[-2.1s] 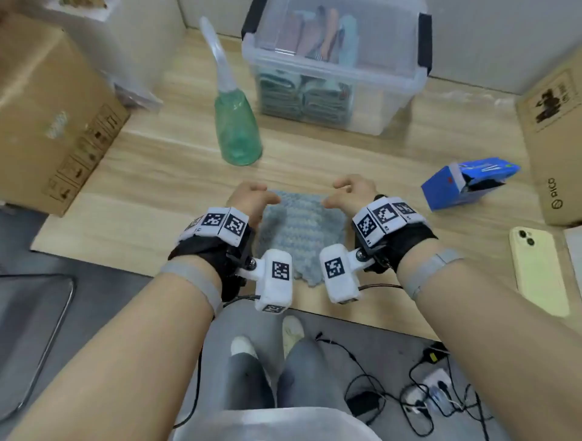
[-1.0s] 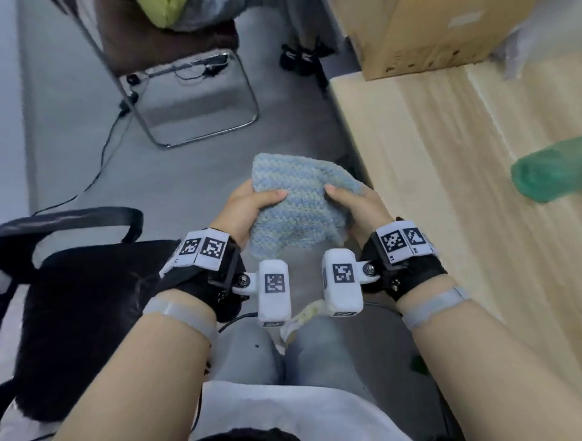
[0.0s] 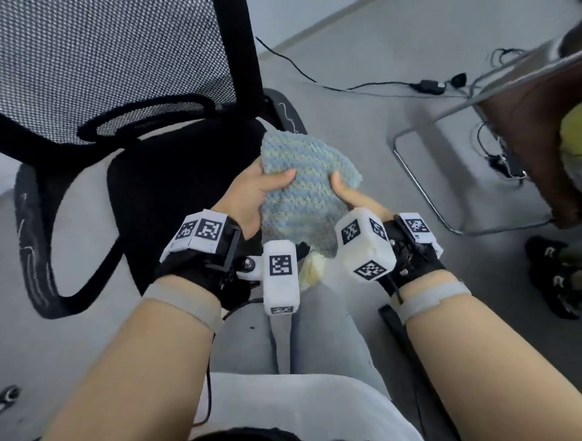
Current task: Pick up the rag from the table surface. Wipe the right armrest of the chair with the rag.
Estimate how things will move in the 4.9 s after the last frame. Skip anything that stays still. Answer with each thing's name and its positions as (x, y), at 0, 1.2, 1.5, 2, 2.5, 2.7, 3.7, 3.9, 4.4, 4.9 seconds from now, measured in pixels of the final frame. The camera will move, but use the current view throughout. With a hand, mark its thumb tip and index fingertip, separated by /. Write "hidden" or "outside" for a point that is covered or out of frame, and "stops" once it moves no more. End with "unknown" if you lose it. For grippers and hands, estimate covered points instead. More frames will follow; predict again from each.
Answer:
light blue knitted rag: (305, 189) (274, 106) (285, 124) (299, 145) (311, 166) (301, 152) (321, 181) (301, 150) (335, 199) (197, 197)
left hand: (297, 174)/(303, 153) (308, 176)/(302, 172) (309, 186)/(305, 180) (310, 189)/(307, 184) (307, 194)/(309, 185) (315, 202)/(315, 200) (322, 203)/(323, 194) (322, 196)/(322, 197) (315, 202)/(320, 196) (174, 223)/(183, 217)
right hand: (327, 174)/(296, 183) (289, 119)/(274, 101) (303, 135)/(287, 117) (313, 158)/(295, 133) (327, 179)/(310, 159) (317, 166)/(301, 147) (327, 196)/(316, 169) (312, 159)/(301, 145) (345, 215)/(333, 203) (186, 185)/(188, 176)

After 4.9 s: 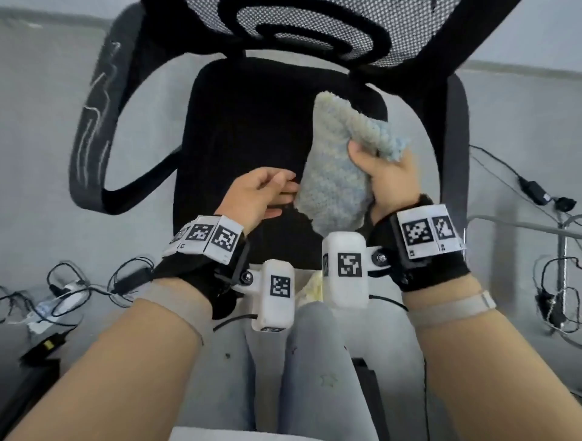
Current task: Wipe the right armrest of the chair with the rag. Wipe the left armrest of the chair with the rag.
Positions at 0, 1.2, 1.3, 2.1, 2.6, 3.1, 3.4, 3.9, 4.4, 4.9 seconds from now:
light blue knitted rag: (342, 162) (101, 78) (114, 44) (105, 62) (101, 71) (106, 112) (101, 146) (104, 109) (83, 62) (99, 159)
left hand: (284, 171)/(299, 171) (77, 173)/(84, 154) (76, 169)/(85, 153) (78, 180)/(77, 170) (81, 189)/(78, 178) (83, 190)/(74, 178) (83, 186)/(79, 178) (85, 189)/(75, 182) (84, 188)/(77, 180) (88, 197)/(89, 182)
right hand: (342, 140)/(348, 131) (111, 103)/(87, 73) (129, 70)/(103, 28) (135, 95)/(89, 57) (130, 102)/(83, 64) (135, 143)/(91, 118) (115, 183)/(66, 163) (128, 149)/(76, 114) (80, 39)/outside (114, 212)/(72, 192)

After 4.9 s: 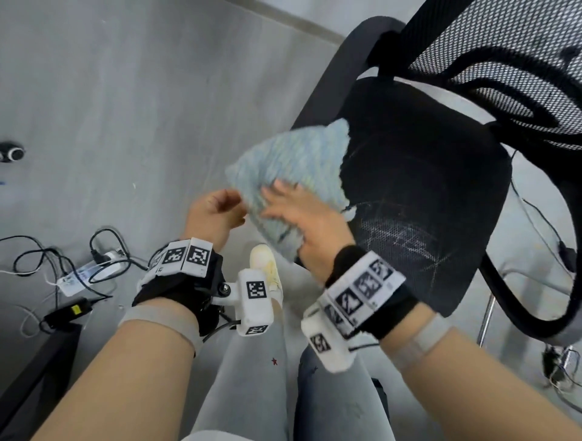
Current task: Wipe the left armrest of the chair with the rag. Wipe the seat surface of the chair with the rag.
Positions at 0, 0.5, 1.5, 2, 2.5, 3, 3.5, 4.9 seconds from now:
light blue knitted rag: (294, 180) (369, 250) (414, 158) (399, 146) (396, 165) (374, 206) (391, 214) (439, 247)
left hand: (247, 206)/(249, 190) (298, 239)/(299, 238) (312, 215)/(302, 186) (308, 229)/(299, 192) (311, 235)/(298, 194) (328, 244)/(297, 194) (337, 238)/(301, 193) (355, 279)/(339, 223)
right hand: (291, 236)/(261, 209) (376, 241)/(373, 231) (399, 177)/(408, 149) (383, 172)/(377, 137) (387, 195)/(373, 169) (374, 237)/(356, 212) (379, 243)/(366, 215) (426, 275)/(425, 241)

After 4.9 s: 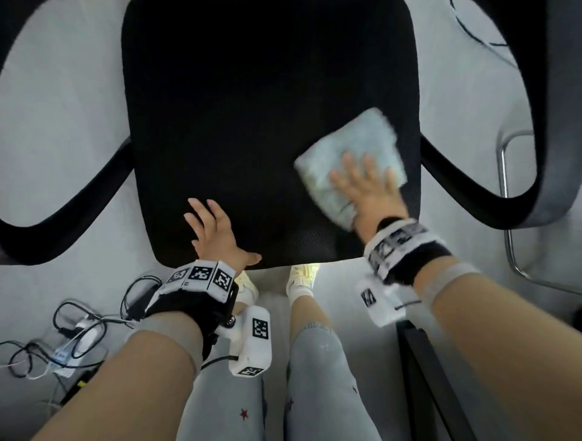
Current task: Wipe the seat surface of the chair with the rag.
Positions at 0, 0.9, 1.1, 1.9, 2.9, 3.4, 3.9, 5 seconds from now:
light blue knitted rag: (351, 166) (297, 197) (359, 146) (374, 145) (359, 57) (336, 72) (254, 85) (305, 227)
left hand: (260, 257)/(212, 200) (261, 252)/(242, 195) (263, 250)/(237, 197) (302, 202)/(258, 139) (297, 197)/(270, 133) (210, 187)/(182, 144) (209, 204)/(155, 145) (217, 248)/(205, 196)
right hand: (354, 208)/(330, 167) (309, 240)/(270, 199) (362, 187)/(344, 144) (370, 187)/(363, 133) (353, 109)/(335, 41) (331, 121)/(315, 65) (269, 134)/(241, 94) (304, 274)/(290, 229)

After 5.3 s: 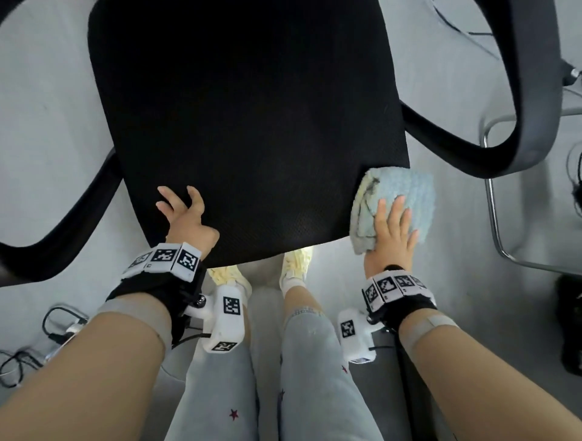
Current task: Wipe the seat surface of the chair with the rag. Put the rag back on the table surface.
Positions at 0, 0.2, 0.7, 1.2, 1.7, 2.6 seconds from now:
light blue knitted rag: (392, 207) (311, 205) (336, 141) (263, 218) (460, 325) outside
left hand: (206, 239)/(193, 187) (205, 236)/(195, 187) (198, 234)/(192, 192) (256, 207)/(212, 173) (488, 315)/(455, 264) outside
right hand: (377, 246)/(383, 195) (303, 246)/(287, 199) (324, 184)/(305, 127) (278, 201)/(268, 199) (511, 331)/(438, 279) outside

